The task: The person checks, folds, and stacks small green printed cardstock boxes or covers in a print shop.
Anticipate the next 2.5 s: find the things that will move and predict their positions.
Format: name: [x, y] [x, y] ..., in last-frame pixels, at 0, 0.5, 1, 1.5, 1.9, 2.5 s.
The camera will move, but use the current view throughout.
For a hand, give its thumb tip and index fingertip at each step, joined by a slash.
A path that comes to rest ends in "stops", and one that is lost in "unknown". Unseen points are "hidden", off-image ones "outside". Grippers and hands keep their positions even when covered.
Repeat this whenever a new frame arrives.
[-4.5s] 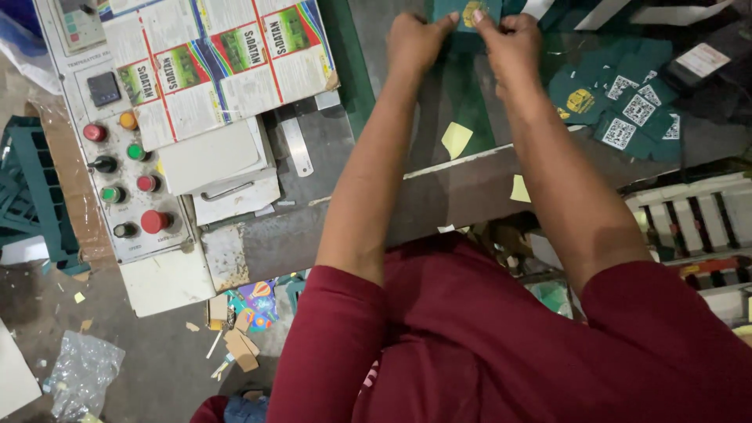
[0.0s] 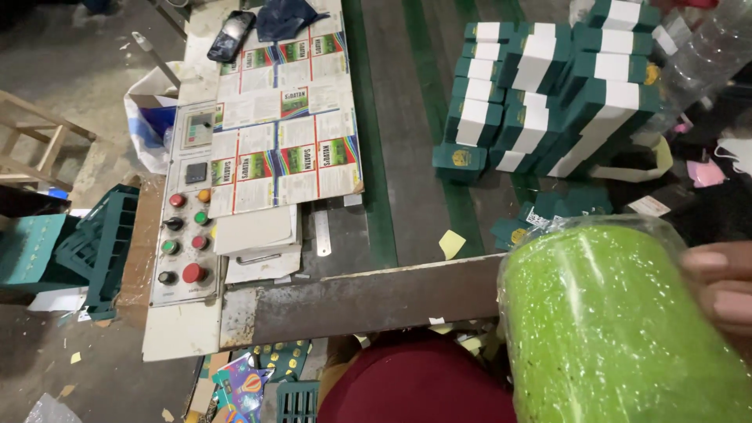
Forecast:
green plastic mug: hidden hidden hidden [584, 340] [544, 304] [533, 308]

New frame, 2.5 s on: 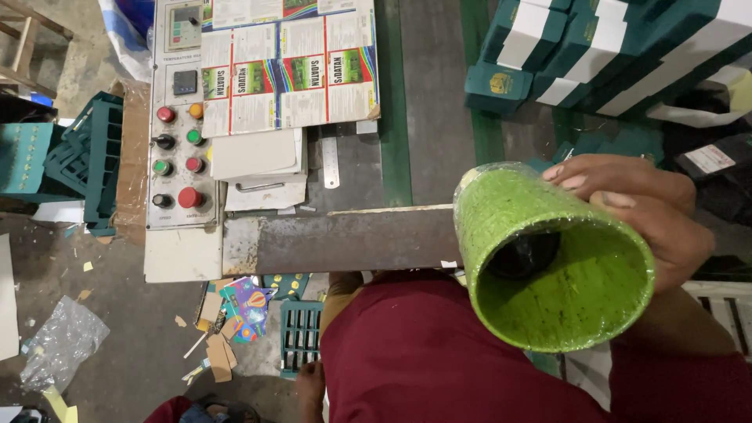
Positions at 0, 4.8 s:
left hand: [319, 360]/[318, 361] [300, 371]/[299, 378]
right hand: [559, 243]/[607, 195] [733, 132]/[751, 105]

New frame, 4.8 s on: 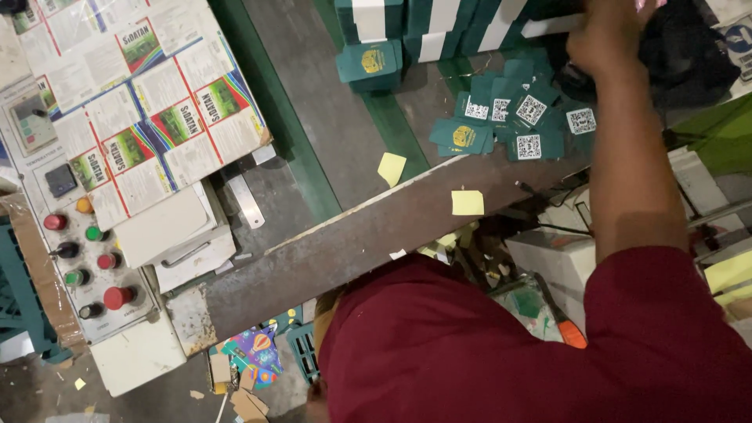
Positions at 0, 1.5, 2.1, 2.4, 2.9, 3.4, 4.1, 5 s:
white paper strip: hidden [264, 351] [258, 361] [259, 354] [264, 343] [268, 339] [268, 338] [263, 272]
large bunch of flat green box blanks: [541, 118] [541, 118] [493, 105] [465, 126] [458, 131] [466, 117] [454, 120] [319, 227]
left hand: [314, 397]/[317, 403] [261, 343]/[286, 322] [258, 353]/[280, 333] [260, 346]/[278, 327] [270, 333]/[289, 316] [275, 329]/[295, 312] [277, 327]/[296, 311] [336, 278]/[327, 255]
right hand: [602, 19]/outside [536, 155]/[563, 133] [467, 109]/[524, 51] [447, 133]/[478, 78] [441, 162]/[474, 85] [462, 142]/[480, 77] [444, 142]/[455, 73] [305, 248]/[327, 173]

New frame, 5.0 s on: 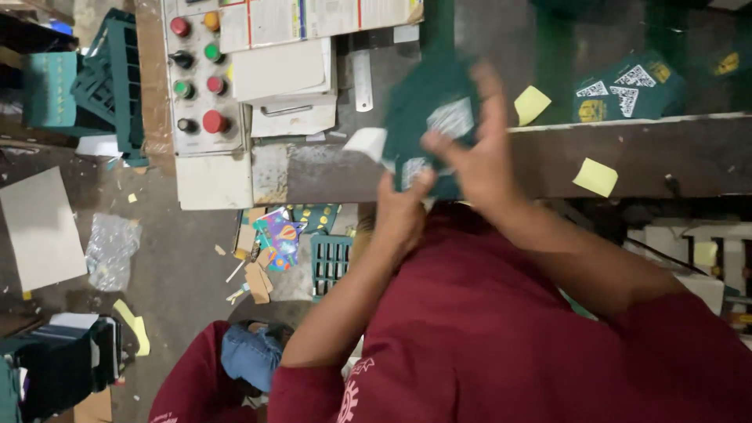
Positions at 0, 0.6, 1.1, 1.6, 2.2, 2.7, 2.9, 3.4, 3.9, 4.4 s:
white paper strip: [368, 145] [349, 159] [331, 171] [332, 173] [334, 172] [353, 164] [339, 171] [328, 172] stops
large bunch of flat green box blanks: [432, 127] [400, 156] [376, 157] [377, 158] [383, 162] [406, 171] [386, 152] [382, 164] stops
small bunch of flat green box blanks: [626, 90] [626, 90] [626, 90] [626, 90] [626, 90] [626, 90] [626, 90] [601, 89] [604, 91] [685, 76]
yellow paper scrap: [596, 177] [596, 177] [596, 177] [561, 143] [529, 110] [424, 163] [391, 179] [394, 188] stops
yellow paper scrap: [531, 105] [531, 105] [531, 105] [531, 105] [527, 111] [425, 163] [391, 179] [394, 188] stops
left hand: [438, 179]/[432, 157] [399, 171]/[389, 154] [378, 172]/[368, 154] [378, 171]/[370, 152] [387, 174]/[378, 154] [411, 179]/[406, 167] [400, 180]/[397, 170] [380, 177]/[367, 163] stops
right hand: [435, 130]/[492, 60] [421, 174]/[431, 119] [573, 205]/[589, 141] [572, 143]/[567, 136] [532, 115]/[511, 88] [439, 164]/[446, 157] [404, 175]/[413, 169] [585, 93]/[620, 58] [596, 113]/[631, 69] [691, 64]/[707, 47]

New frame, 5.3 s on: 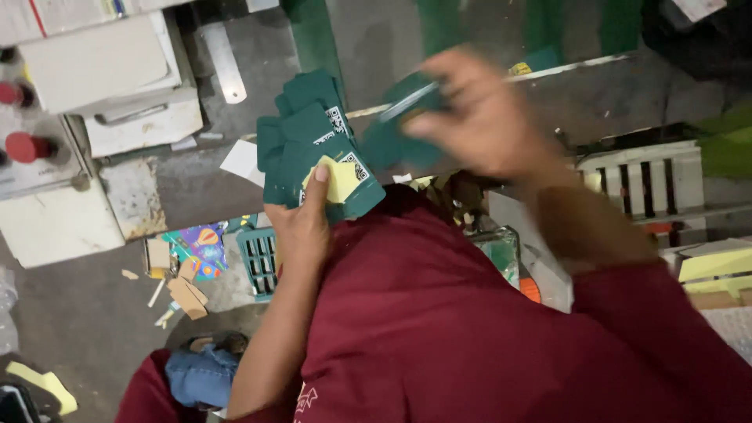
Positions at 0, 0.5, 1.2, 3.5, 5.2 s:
white paper strip: [241, 161] [241, 170] [232, 170] [215, 187] [213, 198]
large bunch of flat green box blanks: [315, 147] [290, 150] [290, 149] [277, 169] [275, 181]
small bunch of flat green box blanks: [405, 121] [345, 159] [327, 191] [255, 246] [245, 273]
single green box blank with yellow logo: [529, 63] [529, 63] [524, 58] hidden [332, 187]
yellow paper scrap: [338, 180] [330, 210] [327, 207] [312, 208] [311, 223]
left hand: [323, 169]/[310, 152] [312, 169]/[298, 150] [297, 171]/[275, 156] [272, 189]/[284, 166] [274, 200]/[280, 182]
right hand: [422, 121]/[428, 84] [335, 175]/[309, 131] [550, 55]/[548, 35] unknown

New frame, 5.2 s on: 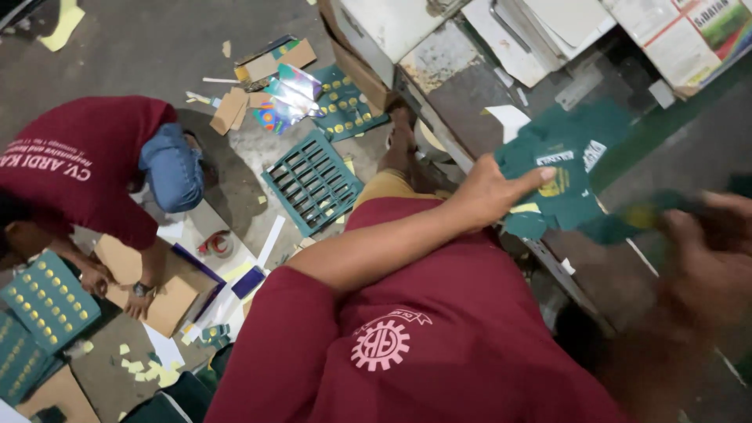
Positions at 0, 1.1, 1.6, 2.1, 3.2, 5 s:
white paper strip: [509, 120] [266, 217] [276, 180] [254, 142] hidden hidden
large bunch of flat green box blanks: [558, 165] [297, 190] [309, 159] [285, 116] hidden hidden
single green box blank with yellow logo: [640, 220] [302, 178] [307, 147] [287, 103] hidden hidden
yellow paper scrap: [525, 208] [327, 212] [330, 179] [310, 139] hidden hidden
left hand: [547, 172]/[546, 167] [303, 194]/[302, 183] [307, 162]/[310, 155] [294, 122]/[305, 146] outside [318, 280]/[325, 283]
right hand: [655, 199]/[678, 190] [476, 121]/[473, 118] unknown

